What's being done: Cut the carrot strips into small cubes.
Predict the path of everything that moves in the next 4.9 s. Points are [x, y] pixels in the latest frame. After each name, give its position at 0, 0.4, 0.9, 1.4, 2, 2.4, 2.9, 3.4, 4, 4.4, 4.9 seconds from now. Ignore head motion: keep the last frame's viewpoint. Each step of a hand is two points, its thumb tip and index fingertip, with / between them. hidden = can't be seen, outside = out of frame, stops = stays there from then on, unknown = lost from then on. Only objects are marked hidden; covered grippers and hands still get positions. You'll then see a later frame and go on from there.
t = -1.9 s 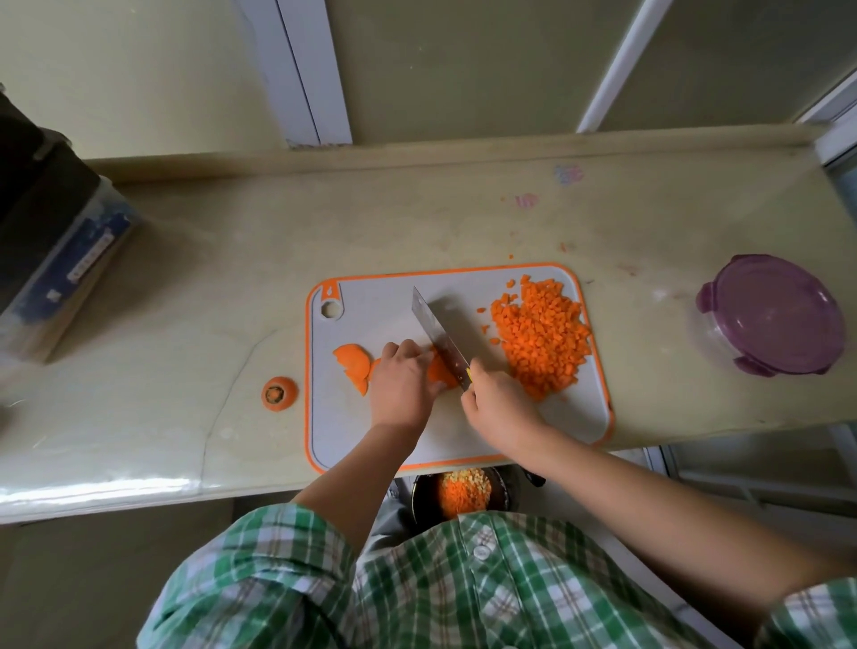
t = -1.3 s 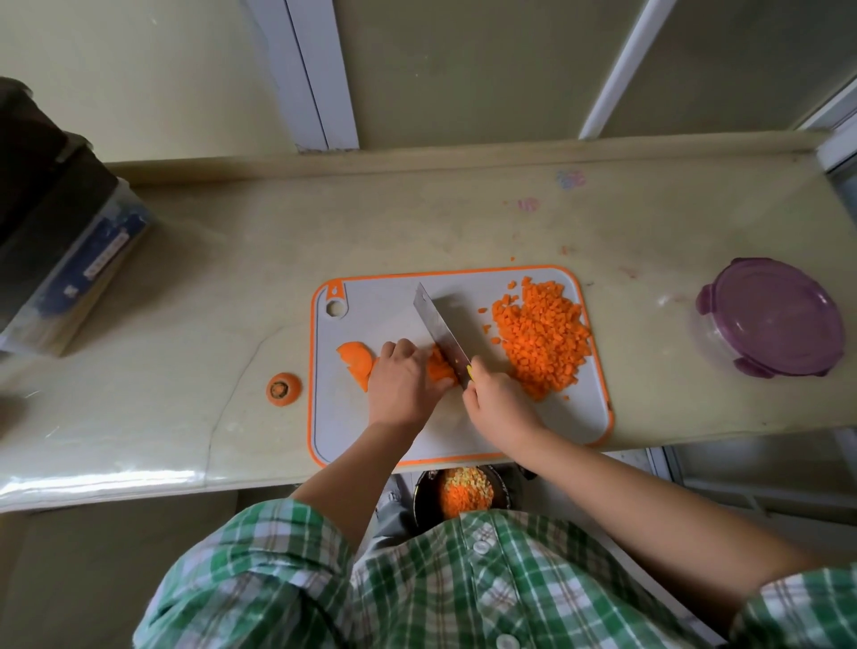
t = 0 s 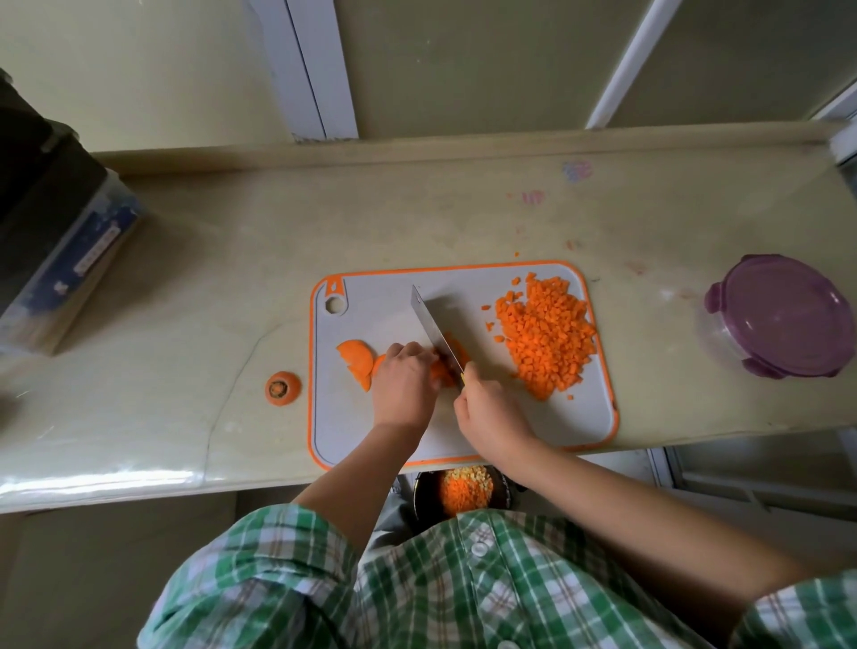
cleaver with black handle: [443, 344] [454, 339] [440, 347] [436, 343] [440, 349] [436, 344] [461, 329] [504, 349] [515, 345] [507, 340] [485, 337]
left hand: [434, 370]/[435, 365] [439, 375]/[433, 358] [429, 372]/[430, 372] [427, 372]/[430, 368] [423, 372]/[427, 368] [423, 371]/[427, 366] [398, 367]/[408, 362] [395, 378]/[392, 358] [377, 379]/[370, 348] [351, 369]/[358, 334] [360, 353]/[349, 345]
right hand: [465, 387]/[466, 367] [476, 378]/[476, 378] [461, 388]/[461, 375] [457, 384]/[458, 373] [465, 386]/[465, 381] [456, 387]/[457, 382] [474, 366]/[477, 369] [516, 378]/[518, 380] [529, 371]/[532, 374] [519, 368]/[521, 372] [499, 365]/[501, 369]

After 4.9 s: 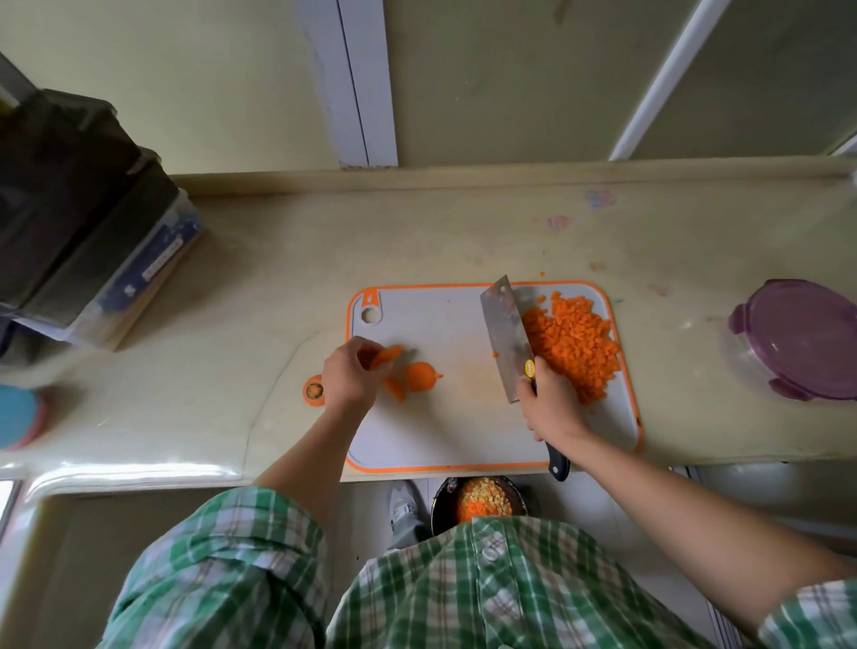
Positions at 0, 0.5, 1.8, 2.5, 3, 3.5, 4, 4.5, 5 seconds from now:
cleaver with black handle: [512, 349] [520, 351] [503, 365] [506, 361] [501, 364] [501, 363] [501, 365] [491, 364] [527, 337]
large carrot slice: [386, 356] [461, 363] [493, 384] [493, 383] [493, 385] [490, 386] [490, 387] [489, 386] [500, 379]
left hand: [393, 359]/[382, 352] [472, 377]/[456, 369] [484, 379]/[478, 386] [480, 381]/[480, 392] [479, 382]/[476, 388] [480, 382]/[479, 393] [480, 382]/[476, 388] [478, 383]/[476, 391] [477, 375]/[475, 375]
right hand: [525, 376]/[526, 380] [534, 378]/[536, 384] [523, 401]/[526, 402] [531, 395]/[534, 397] [520, 401]/[525, 404] [523, 399]/[527, 400] [525, 403]/[528, 403] [507, 404]/[511, 400] [541, 368]/[544, 374]

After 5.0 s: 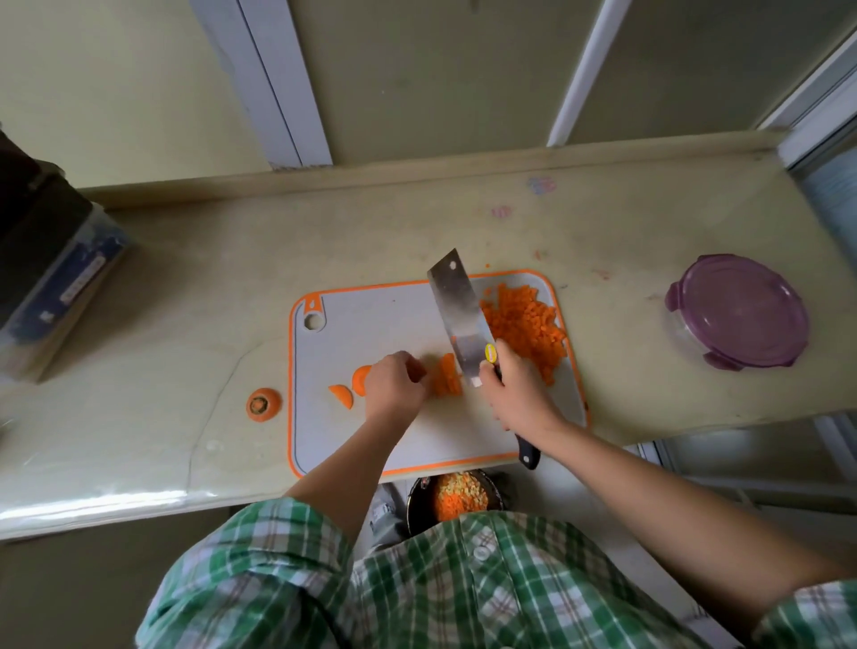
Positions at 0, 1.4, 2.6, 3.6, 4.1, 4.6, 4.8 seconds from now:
cleaver with black handle: [469, 332] [457, 360] [501, 343] [498, 343] [502, 344] [494, 344] [483, 344]
left hand: [425, 374]/[423, 373] [417, 412]/[420, 403] [436, 346]/[440, 341] [430, 378]/[429, 377] [447, 392]/[449, 375] [436, 394]/[435, 391] [427, 398]/[427, 391]
right hand: [485, 362]/[487, 368] [471, 389]/[475, 398] [511, 369]/[509, 376] [511, 369]/[512, 378] [512, 371]/[513, 379] [502, 370]/[505, 377] [496, 371]/[499, 380]

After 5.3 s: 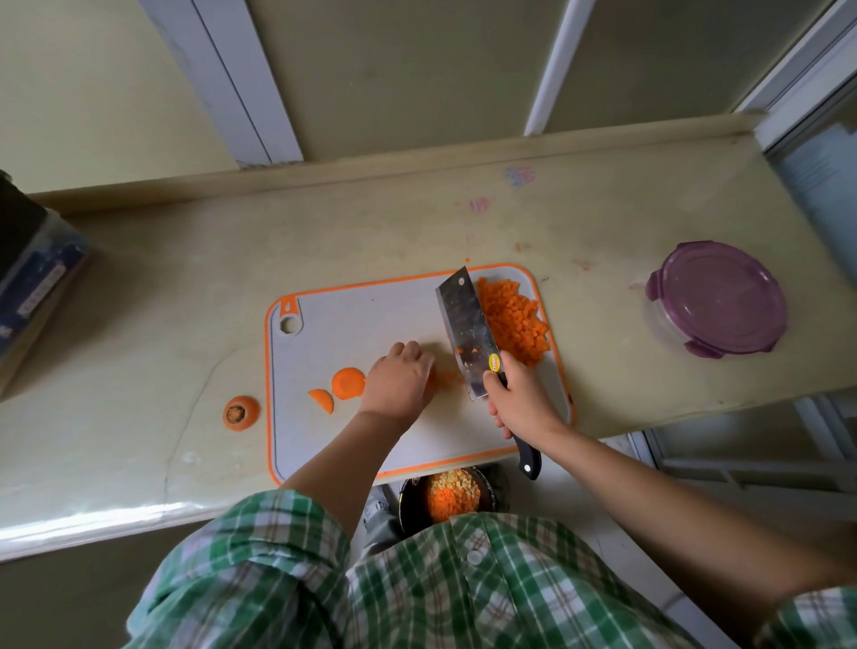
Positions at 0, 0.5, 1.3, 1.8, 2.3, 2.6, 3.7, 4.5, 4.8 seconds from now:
cleaver with black handle: [474, 343] [454, 346] [476, 330] [504, 331] [475, 331] [446, 346] [435, 345] [425, 350] [420, 351]
large carrot slice: [433, 381] [406, 383] [420, 383] [384, 395] [423, 375] [401, 385] [417, 384] [410, 387] [407, 386]
left hand: [434, 375]/[428, 361] [400, 379]/[393, 375] [404, 381]/[404, 371] [454, 401]/[456, 391] [412, 371]/[406, 373] [406, 395]/[394, 369] [414, 393]/[415, 380] [411, 413]/[400, 385] [399, 403]/[397, 389]
right hand: [483, 368]/[486, 378] [467, 373]/[470, 382] [490, 360]/[493, 368] [512, 362]/[516, 372] [487, 363]/[490, 371] [461, 374]/[465, 379] [450, 374]/[451, 370] [444, 381]/[445, 380] [436, 383]/[438, 378]

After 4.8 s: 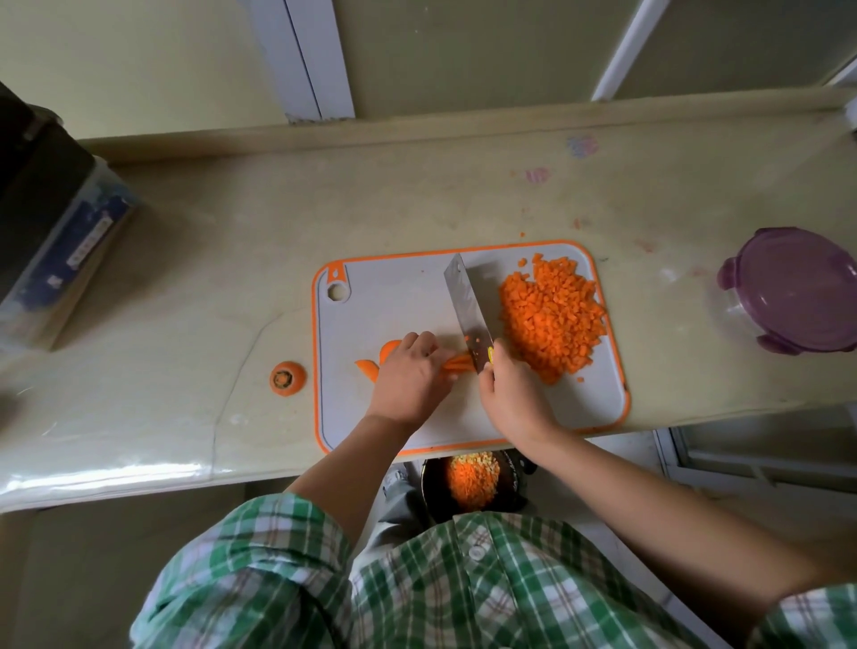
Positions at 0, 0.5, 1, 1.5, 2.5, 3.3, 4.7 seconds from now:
cleaver with black handle: [474, 328] [467, 335] [464, 329] [459, 337] stops
large carrot slice: [457, 363] [458, 362] [451, 364] [453, 366] [448, 369] [442, 370] [438, 370]
left hand: [447, 379]/[445, 365] [448, 377]/[445, 378] [451, 378]/[443, 359] [447, 376]/[442, 376] [444, 381]/[438, 381] [442, 386]/[431, 386] [431, 376]/[429, 372]
right hand: [490, 361]/[490, 357] [486, 367]/[486, 359] [485, 359]/[487, 361] [484, 369]/[483, 364] [479, 374]/[476, 368] [473, 375]/[471, 372] [475, 369]/[475, 365]

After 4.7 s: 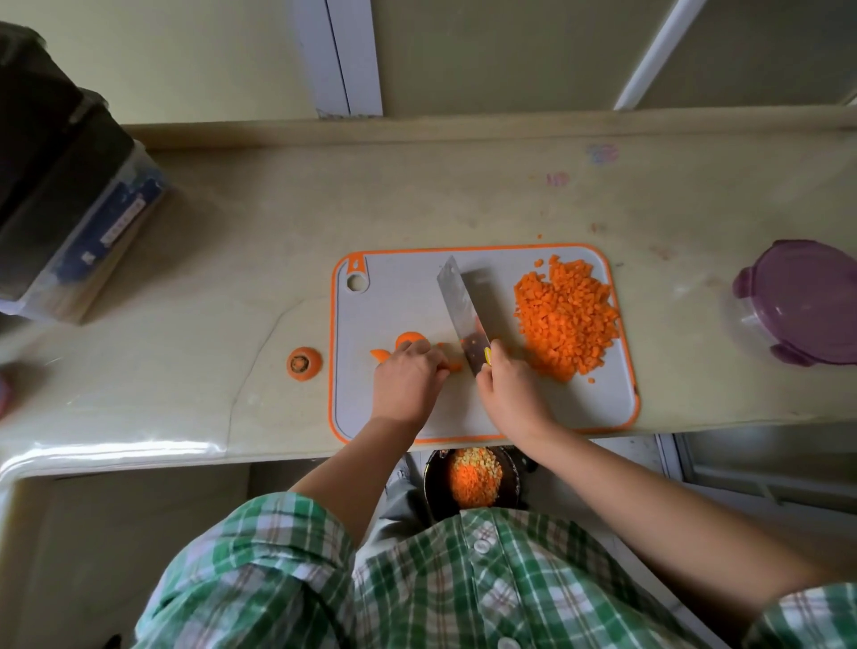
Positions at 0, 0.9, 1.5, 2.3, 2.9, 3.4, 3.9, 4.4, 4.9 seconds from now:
cleaver with black handle: [469, 328] [484, 324] [483, 320] [485, 313] [472, 317] [483, 318] [441, 339] [522, 326] [501, 322]
large carrot slice: [451, 363] [475, 353] [475, 351] [477, 350] [477, 349] [487, 346] [497, 342] hidden hidden
round carrot slice: [408, 343] [408, 343] [408, 343] [408, 343] [408, 343] [416, 344] [400, 351] [425, 345] [444, 349]
left hand: [444, 368]/[442, 365] [464, 355]/[469, 354] [461, 352]/[462, 351] [458, 350]/[462, 351] [468, 346]/[458, 352] [416, 352]/[414, 327] [398, 351]/[389, 328] [419, 334]/[416, 331] [374, 357]/[370, 332]
right hand: [488, 363]/[488, 360] [506, 363]/[506, 353] [505, 356]/[505, 350] [504, 347]/[504, 345] [493, 354]/[494, 344] [494, 348]/[493, 353] [460, 374]/[461, 375] [536, 353]/[535, 357] [517, 350]/[516, 355]

